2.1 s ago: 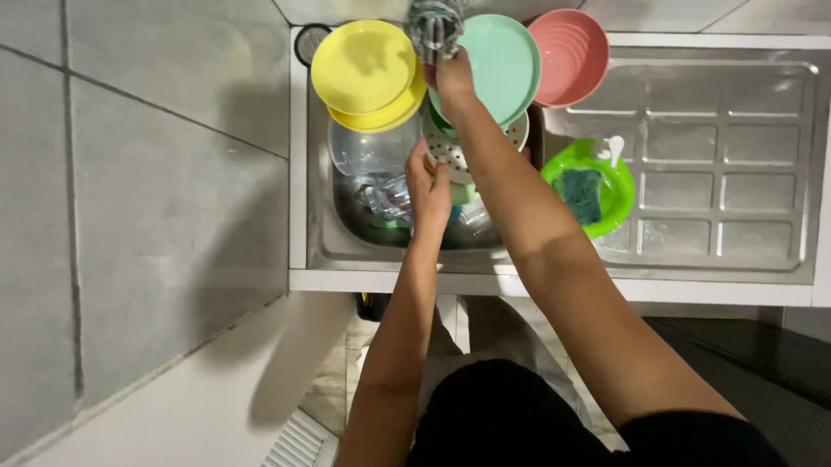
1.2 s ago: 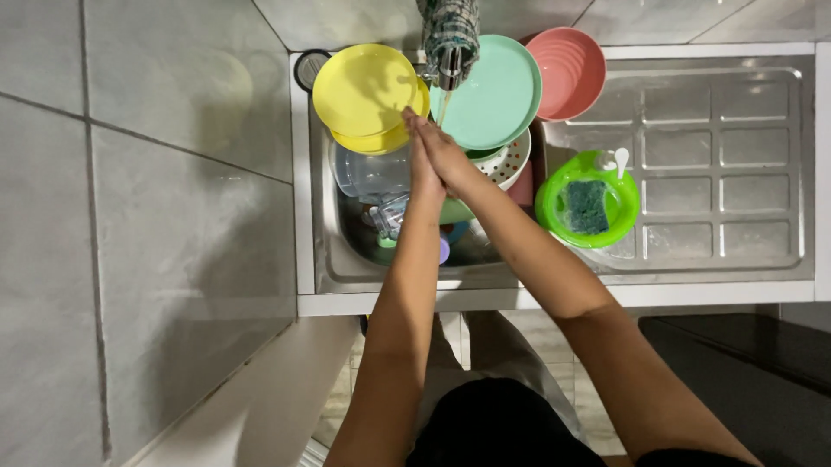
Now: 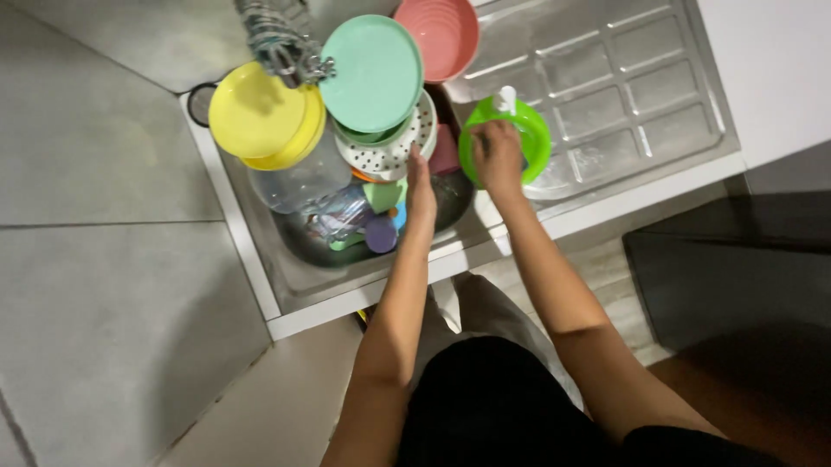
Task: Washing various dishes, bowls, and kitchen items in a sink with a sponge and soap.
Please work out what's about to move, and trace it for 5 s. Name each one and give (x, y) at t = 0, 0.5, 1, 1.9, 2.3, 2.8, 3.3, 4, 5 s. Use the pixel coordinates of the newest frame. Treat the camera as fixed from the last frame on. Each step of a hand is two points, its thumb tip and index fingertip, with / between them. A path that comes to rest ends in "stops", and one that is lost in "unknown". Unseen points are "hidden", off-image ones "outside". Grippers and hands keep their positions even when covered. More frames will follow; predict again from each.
mint green plate: (371, 74) (371, 74) (371, 74) (370, 164) (369, 182) (378, 193) (385, 194) (378, 190) (382, 200)
yellow and green sponge: (500, 148) (491, 146) (387, 141) (366, 206) (359, 175) (358, 172) (389, 169) (345, 211) (358, 188)
left hand: (414, 158)/(406, 143) (452, 181)/(446, 164) (399, 186)/(409, 170) (348, 190)/(358, 180) (340, 200)/(322, 184) (332, 214)/(326, 194) (347, 211)/(338, 191) (333, 215)/(328, 198) (331, 205)/(333, 190)
right hand: (474, 140)/(475, 130) (483, 153)/(492, 132) (391, 152)/(385, 124) (377, 224)/(368, 204) (351, 197)/(345, 162) (359, 187)/(342, 159) (392, 181)/(372, 153) (366, 227)/(336, 204) (361, 192)/(343, 185)

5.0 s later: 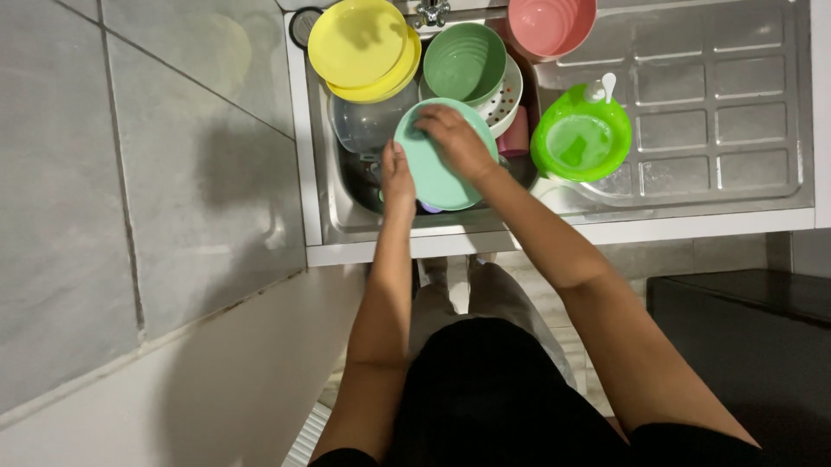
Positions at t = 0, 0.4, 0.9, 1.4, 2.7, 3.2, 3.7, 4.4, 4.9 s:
mint green plate: (444, 154) (410, 139) (429, 146) (450, 122) (419, 114) (452, 127) (448, 153) (445, 142) (443, 139)
yellow and green sponge: (435, 127) (413, 184) (449, 141) (424, 104) (480, 95) (413, 131) (428, 106) (432, 109) (448, 80)
left hand: (396, 146)/(398, 136) (354, 156)/(361, 144) (425, 160)/(412, 143) (433, 146)/(424, 133) (388, 149)/(385, 138) (428, 158)/(424, 155) (437, 149)/(433, 137) (416, 152)/(412, 139) (430, 153)/(422, 134)
right hand: (435, 134)/(420, 122) (426, 204)/(404, 179) (444, 161)/(434, 138) (417, 122)/(409, 99) (481, 103)/(486, 87) (400, 152)/(401, 137) (413, 108)/(426, 87) (419, 98)/(426, 102) (434, 77)/(431, 84)

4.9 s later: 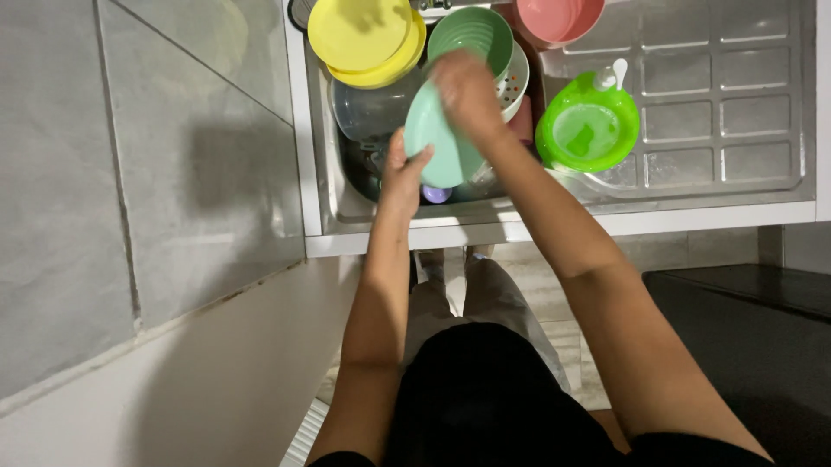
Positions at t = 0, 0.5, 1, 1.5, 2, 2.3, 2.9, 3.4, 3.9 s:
mint green plate: (444, 132) (447, 125) (434, 105) (465, 132) (477, 124) (455, 127) (459, 104) (466, 109) (528, 78)
yellow and green sponge: (451, 71) (470, 74) (479, 110) (462, 158) (438, 109) (477, 98) (439, 158) (560, 145) (629, 119)
left hand: (431, 147)/(422, 126) (424, 141)/(417, 129) (395, 137)/(395, 120) (385, 115)/(426, 109) (422, 120)/(421, 105) (402, 121)/(406, 106) (405, 111)/(396, 91) (420, 129)/(412, 128) (486, 120)/(463, 108)
right hand: (437, 68)/(433, 75) (469, 57)/(467, 55) (474, 117)/(493, 89) (458, 177)/(455, 150) (447, 129)/(450, 83) (473, 128)/(455, 111) (442, 178)/(435, 139) (558, 156)/(555, 141) (611, 119)/(627, 102)

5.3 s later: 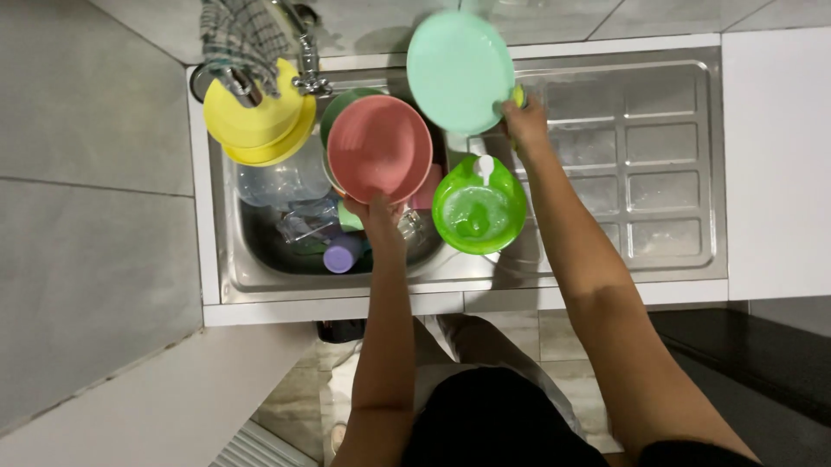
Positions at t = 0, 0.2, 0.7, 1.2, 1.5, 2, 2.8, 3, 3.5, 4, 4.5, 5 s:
mint green plate: (460, 73) (459, 87) (445, 102) stops
yellow and green sponge: (518, 99) (513, 104) (484, 179) (415, 196) (354, 234) (348, 231) (358, 223) (329, 236) (344, 243) (344, 192) (348, 209) (359, 192)
pink ribbed bowl: (379, 149) (387, 159) (372, 156) (381, 192) (368, 200) (349, 209) (353, 209) (342, 204) (347, 213) (353, 208) (367, 212) (346, 213)
left hand: (379, 193)/(349, 185) (373, 198)/(355, 186) (346, 194)/(348, 176) (362, 214)/(332, 184) (338, 212)/(320, 186) (304, 213)/(304, 186) (310, 205)/(309, 178) (296, 208)/(290, 183) (301, 211)/(304, 189) (309, 208)/(313, 187) (322, 211)/(329, 191) (306, 201)/(305, 181)
right hand: (503, 103)/(508, 100) (500, 108)/(510, 104) (475, 184)/(487, 170) (408, 207)/(415, 187) (347, 245)/(333, 224) (361, 235)/(350, 220) (358, 216)/(357, 196) (334, 245)/(329, 226) (347, 248)/(332, 226) (339, 201)/(344, 177) (334, 216)/(337, 204) (363, 226)/(351, 207)

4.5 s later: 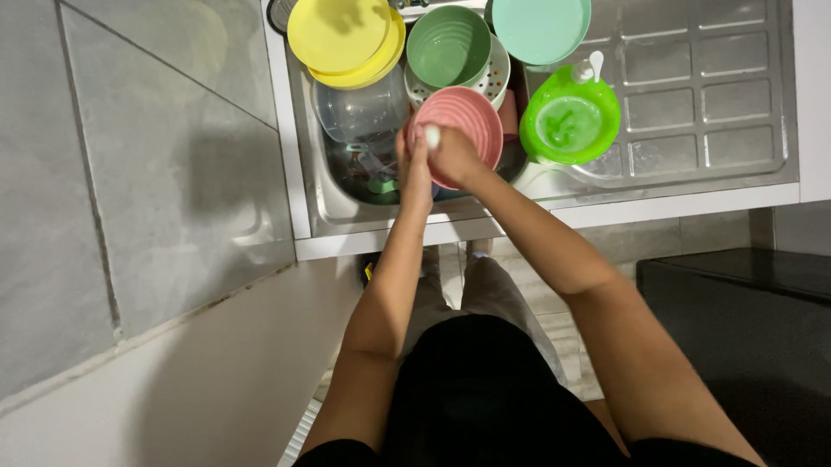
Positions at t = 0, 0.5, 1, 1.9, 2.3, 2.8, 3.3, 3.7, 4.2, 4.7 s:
yellow and green sponge: (431, 136) (446, 116) (415, 160) (434, 162) (433, 164) (438, 164) (438, 166) (438, 168) (443, 164) (436, 166)
pink ribbed bowl: (456, 136) (434, 136) (440, 113) (431, 125) (436, 124) (447, 127) (463, 119) (465, 124) (446, 127) (447, 126)
left hand: (416, 130)/(413, 117) (400, 120)/(392, 104) (395, 123)/(397, 110) (393, 126)/(389, 117) (398, 129)/(403, 120) (404, 129)/(411, 120) (415, 126)/(415, 117) (421, 126)/(419, 121) (407, 123)/(399, 115) (404, 120)/(402, 113)
right hand: (420, 141)/(417, 133) (449, 152)/(435, 134) (426, 181)/(422, 134) (432, 173)/(410, 152) (435, 170)/(418, 156) (446, 172)/(428, 159) (439, 167)/(434, 153) (443, 177)/(436, 155) (445, 171)/(431, 165) (442, 176)/(430, 170)

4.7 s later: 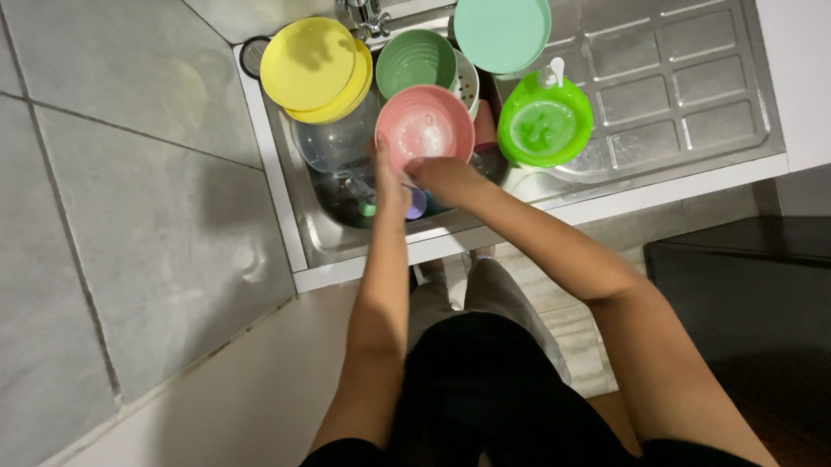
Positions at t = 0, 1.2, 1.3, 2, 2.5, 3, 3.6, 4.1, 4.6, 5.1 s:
yellow and green sponge: (418, 174) (425, 166) (420, 168) (441, 104) (421, 140) (442, 123) (407, 143) (431, 122) (407, 157) (429, 126)
pink ribbed bowl: (425, 134) (444, 133) (447, 133) (432, 149) (437, 137) (447, 174) (424, 132) (430, 166) (438, 135) (433, 168)
left hand: (380, 134)/(380, 127) (433, 169)/(430, 152) (431, 171)/(428, 148) (436, 172)/(425, 147) (433, 168)/(428, 146) (451, 195)/(449, 176) (429, 171)/(424, 152) (429, 184)/(428, 161) (431, 183)/(424, 156) (433, 187)/(429, 168)
right hand: (425, 184)/(413, 178) (414, 178)/(409, 156) (411, 196)/(395, 168) (438, 108)/(422, 97) (426, 137)/(418, 119) (429, 125)/(424, 115) (402, 165)/(388, 150) (427, 120)/(414, 117) (394, 179)/(393, 166) (418, 134)/(408, 126)

